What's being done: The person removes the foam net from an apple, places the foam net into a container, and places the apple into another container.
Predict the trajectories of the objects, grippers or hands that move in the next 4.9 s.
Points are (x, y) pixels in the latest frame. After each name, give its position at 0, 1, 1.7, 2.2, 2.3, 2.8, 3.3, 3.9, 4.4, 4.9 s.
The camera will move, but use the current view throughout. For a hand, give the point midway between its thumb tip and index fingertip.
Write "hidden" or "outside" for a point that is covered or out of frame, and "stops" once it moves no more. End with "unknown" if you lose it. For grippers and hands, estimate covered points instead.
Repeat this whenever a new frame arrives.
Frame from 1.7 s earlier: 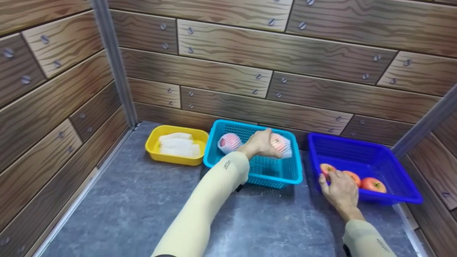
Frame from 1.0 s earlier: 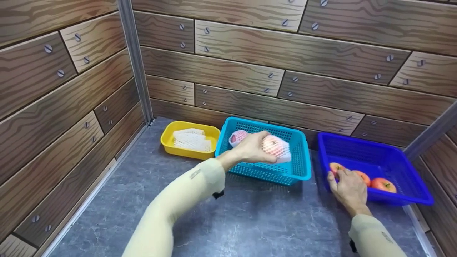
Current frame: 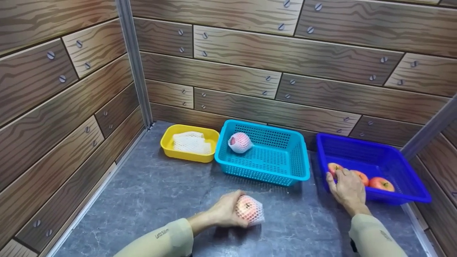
red-yellow apple: (247, 209) (247, 214) (250, 214) (255, 207) (256, 207) (263, 208) (269, 211) (277, 212) (283, 208) (293, 206)
white foam net: (251, 210) (251, 215) (253, 215) (258, 209) (259, 209) (263, 212) (264, 213) (268, 212) (255, 202) (240, 190)
left hand: (255, 212) (254, 218) (256, 218) (262, 211) (263, 211) (270, 214) (273, 212) (269, 211) (253, 198) (238, 187)
right hand: (336, 178) (324, 182) (279, 214) (276, 213) (276, 212) (274, 212) (275, 212) (277, 212) (282, 207) (293, 204)

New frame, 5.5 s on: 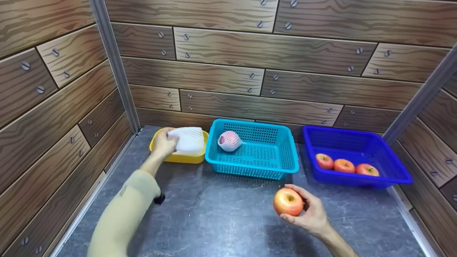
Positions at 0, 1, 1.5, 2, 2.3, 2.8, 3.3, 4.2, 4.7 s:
red-yellow apple: (288, 203) (289, 206) (286, 206) (286, 206) (287, 205) (286, 204) (286, 205) (293, 194) (314, 161)
white foam net: (186, 138) (186, 141) (182, 142) (181, 142) (180, 140) (176, 140) stops
left hand: (186, 137) (186, 143) (183, 150) (184, 148) (181, 143) (196, 142) (226, 152) (241, 165) (241, 166)
right hand: (288, 201) (289, 205) (286, 204) (287, 205) (288, 203) (287, 202) (287, 203) (293, 192) (315, 162)

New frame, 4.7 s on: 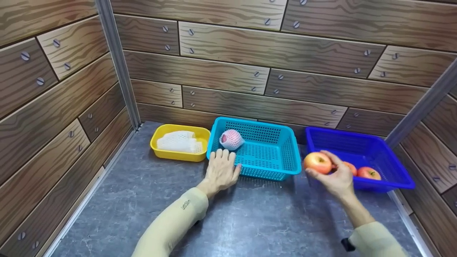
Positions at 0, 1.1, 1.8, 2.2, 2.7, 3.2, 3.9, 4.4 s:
red-yellow apple: (317, 163) (325, 144) (321, 150) stops
right hand: (318, 163) (329, 145) (327, 154) (327, 152) (324, 151) (322, 160) (328, 172) (327, 172)

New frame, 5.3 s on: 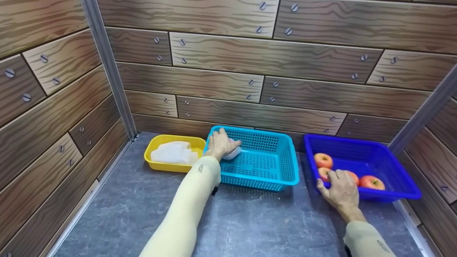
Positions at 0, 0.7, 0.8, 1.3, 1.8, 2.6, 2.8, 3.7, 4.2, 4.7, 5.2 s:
deep red apple: (231, 150) (231, 149) (231, 149) (232, 140) (237, 134) (240, 172) (241, 181) (243, 222) (243, 219) (249, 216) (254, 211)
white foam net: (232, 151) (232, 150) (232, 150) (234, 141) (240, 135) (244, 171) (245, 180) (246, 222) (246, 219) (252, 215) (256, 211)
left hand: (238, 139) (238, 150) (237, 148) (238, 138) (244, 135) (247, 173) (248, 183) (250, 225) (250, 222) (256, 218) (261, 212)
right hand: (328, 182) (329, 182) (329, 182) (328, 183) (328, 182) (328, 182) (328, 182) (327, 183) (321, 182) (299, 196) (278, 210)

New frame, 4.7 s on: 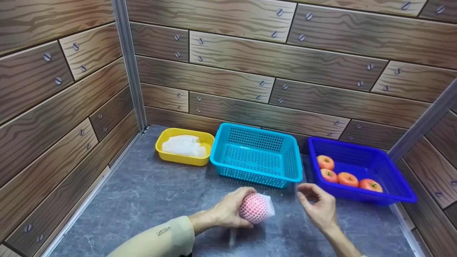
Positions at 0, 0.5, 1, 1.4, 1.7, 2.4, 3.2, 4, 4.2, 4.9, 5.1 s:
deep red apple: (253, 208) (259, 202) (259, 204) (260, 205) (262, 206) (267, 207) (276, 208) (281, 207) (282, 208) stops
white foam net: (257, 207) (261, 202) (260, 204) (262, 204) (262, 206) (263, 208) (265, 208) (245, 185) (224, 161) (189, 140) (191, 140)
left hand: (260, 210) (266, 204) (266, 207) (268, 208) (268, 209) (269, 208) (267, 206) (245, 184) (226, 162) (189, 137) (189, 136)
right hand: (302, 192) (282, 203) (279, 208) (277, 207) (274, 208) (271, 206) (274, 206) (279, 205) (280, 206) (282, 207) (283, 208)

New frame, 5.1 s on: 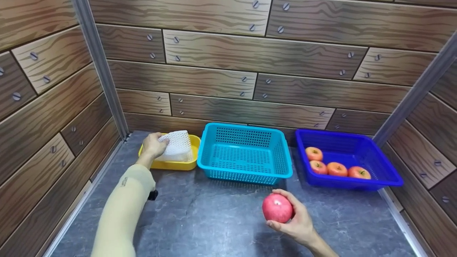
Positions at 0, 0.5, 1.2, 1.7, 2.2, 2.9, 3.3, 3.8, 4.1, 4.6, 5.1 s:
deep red apple: (277, 208) (281, 212) (278, 213) (278, 214) (281, 210) (291, 204) (300, 187) (321, 156) (328, 147) (336, 145) (333, 150)
left hand: (174, 141) (179, 142) (191, 150) (194, 150) (187, 141) (210, 152) (231, 166) stops
right hand: (276, 206) (280, 209) (277, 212) (277, 212) (278, 208) (288, 201) (297, 185) (319, 155) (328, 147) (338, 146) (335, 151)

